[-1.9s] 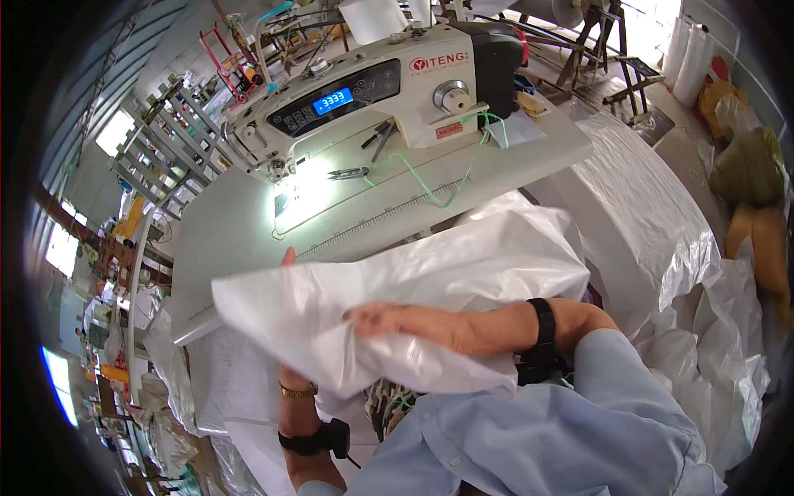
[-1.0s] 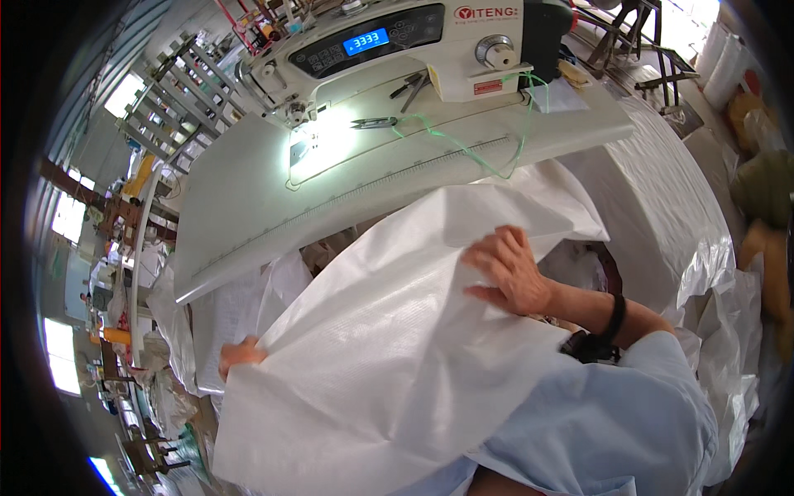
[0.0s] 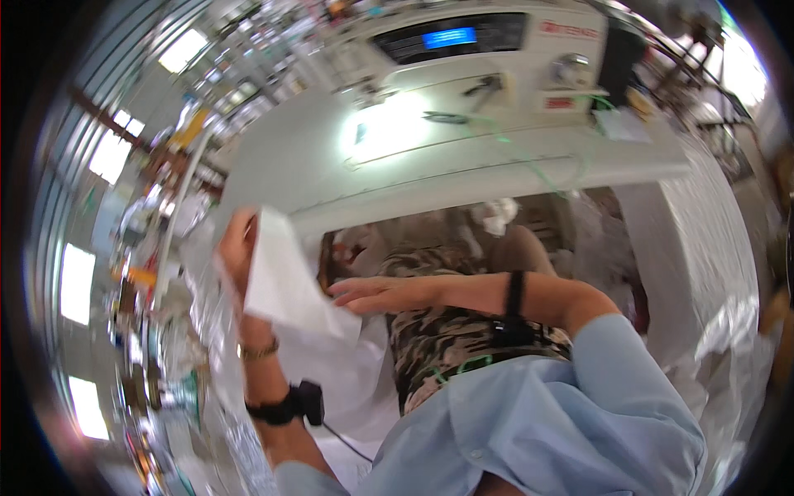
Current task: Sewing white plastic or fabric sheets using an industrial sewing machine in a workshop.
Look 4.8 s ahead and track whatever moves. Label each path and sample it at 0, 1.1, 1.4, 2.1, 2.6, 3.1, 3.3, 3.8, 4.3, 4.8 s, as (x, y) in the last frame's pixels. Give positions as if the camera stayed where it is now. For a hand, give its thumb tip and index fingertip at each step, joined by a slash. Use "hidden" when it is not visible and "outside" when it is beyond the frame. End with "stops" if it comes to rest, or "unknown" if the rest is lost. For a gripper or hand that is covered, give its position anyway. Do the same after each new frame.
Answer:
white woven plastic sheet: (304, 322) (377, 272) (387, 254) (367, 335) (382, 327) (375, 334) (381, 331) (348, 323) (325, 343) (309, 300)
left hand: (268, 227)/(265, 224) (344, 174)/(330, 191) (360, 176)/(331, 182) (452, 253)/(447, 244) (427, 241)/(409, 233) (435, 248)/(411, 244) (426, 257)/(400, 249) (354, 269)/(327, 257) (345, 244)/(315, 217) (255, 203)/(250, 196)
right hand: (346, 313)/(331, 295) (422, 212)/(428, 175) (425, 176)/(425, 183) (423, 219)/(412, 216) (442, 249)/(424, 236) (436, 273)/(436, 250) (435, 265)/(442, 255) (434, 250)/(440, 243) (361, 243)/(370, 237) (376, 302)/(375, 269)

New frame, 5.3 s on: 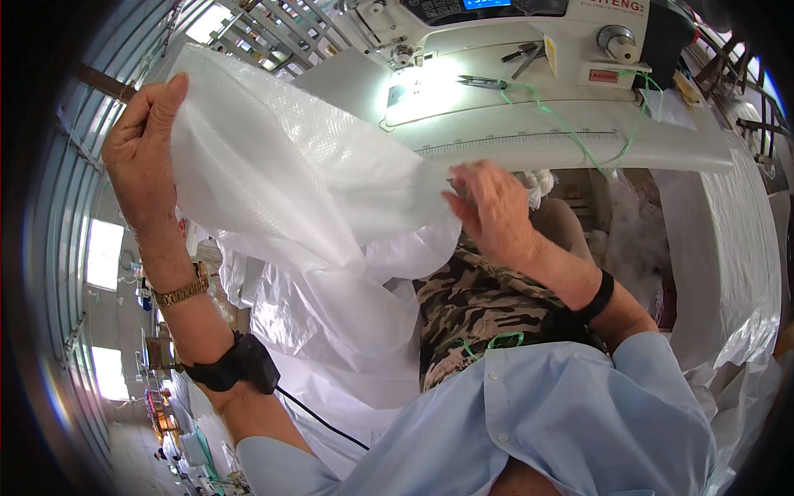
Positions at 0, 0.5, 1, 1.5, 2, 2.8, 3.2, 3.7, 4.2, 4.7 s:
white woven plastic sheet: (329, 229) (329, 204) (335, 215) (340, 220) (341, 226) (343, 224) (356, 229) (384, 251) (399, 264) (405, 274)
left hand: (179, 84)/(186, 88) (210, 75)/(214, 90) (197, 106)/(201, 125) (203, 109)/(223, 118) (231, 104)/(240, 129) (216, 127)/(227, 148) (232, 172)/(236, 171) (344, 155)/(343, 160) (409, 150)/(398, 168) (431, 140)/(427, 164)
right hand: (449, 200)/(451, 181) (345, 255)/(322, 242) (440, 276)/(450, 271) (382, 296)/(369, 262) (352, 218)/(360, 216) (407, 202)/(423, 201) (425, 165)/(427, 143) (428, 201)/(427, 169) (428, 177)/(447, 185) (452, 183)/(445, 137)

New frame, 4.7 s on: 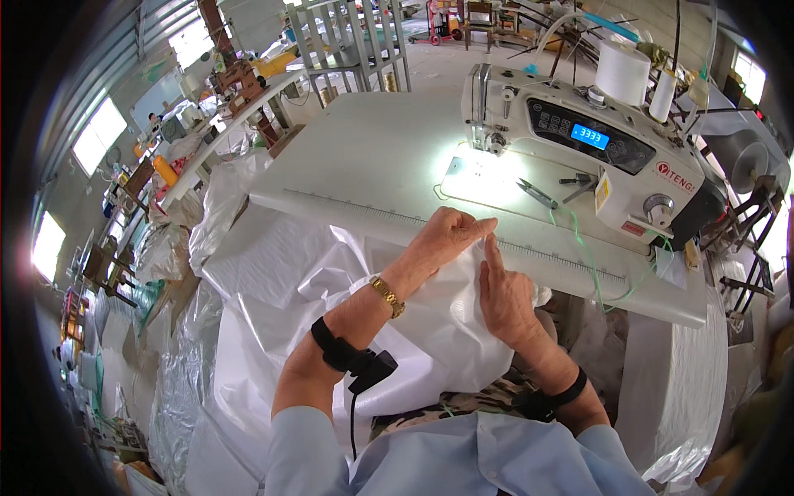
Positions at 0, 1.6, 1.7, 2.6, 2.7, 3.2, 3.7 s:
white woven plastic sheet: (409, 335) (420, 288) (420, 287) (419, 281) (419, 282) (409, 291) (426, 279)
left hand: (486, 229)/(470, 247) (483, 180)/(467, 186) (483, 180)/(468, 186) (456, 178)/(454, 181) (447, 181)/(449, 179) (364, 278)/(372, 273) (430, 256)/(429, 246)
right hand: (483, 272)/(495, 231) (487, 211)/(493, 191) (486, 209)/(492, 192) (486, 198)/(483, 193) stops

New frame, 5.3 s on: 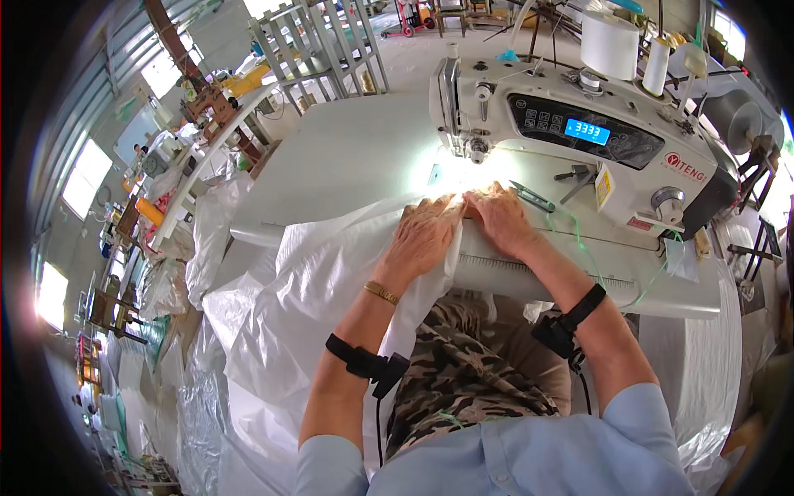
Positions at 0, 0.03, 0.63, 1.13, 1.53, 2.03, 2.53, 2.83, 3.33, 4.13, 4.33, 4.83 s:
white woven plastic sheet: (310, 316) (311, 317) (328, 296) (331, 278) (326, 288) (327, 281) (335, 296) (346, 301) (341, 316) (381, 325) stops
left hand: (450, 226)/(455, 202) (450, 226)/(456, 202) (447, 218)/(454, 201) (454, 203)/(456, 188) (450, 209)/(453, 196) (444, 212)/(450, 199) (442, 238)/(439, 207) (386, 398)/(356, 374) (191, 423)/(183, 400) (268, 333)/(262, 325) (279, 324)/(276, 312) (414, 409)/(403, 402)
right hand: (476, 211)/(469, 198) (476, 211)/(468, 198) (468, 200)/(472, 203) (475, 170)/(482, 166) (473, 162)/(481, 156) (473, 163)/(482, 154) (472, 199)/(477, 179) (466, 327)/(464, 317) (421, 279)/(425, 264) (483, 386)/(475, 381) (518, 350)/(525, 343) (399, 459)/(396, 439)

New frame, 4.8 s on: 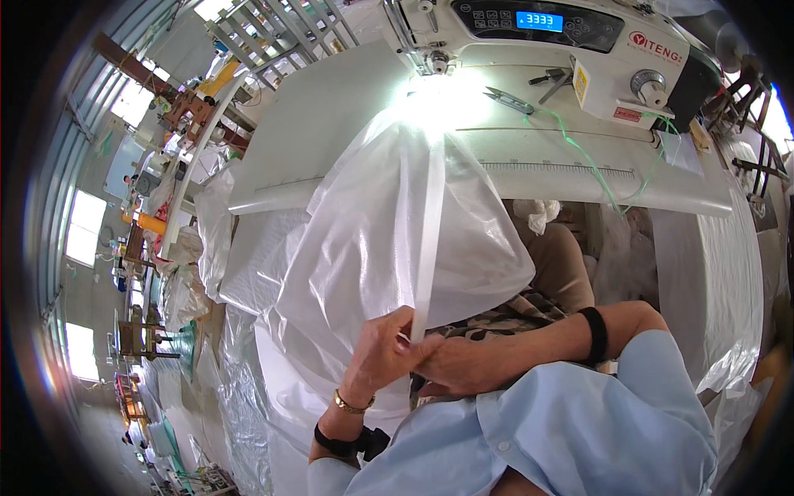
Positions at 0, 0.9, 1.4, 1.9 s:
white woven plastic sheet: (385, 254) (365, 262) (375, 275) (387, 279)
left hand: (427, 335)/(416, 329) (298, 232)/(299, 247) (329, 271)/(325, 277) (433, 324)/(433, 323)
right hand: (421, 394)/(416, 372) (391, 196)/(398, 190) (413, 320)/(413, 329) (443, 358)/(459, 351)

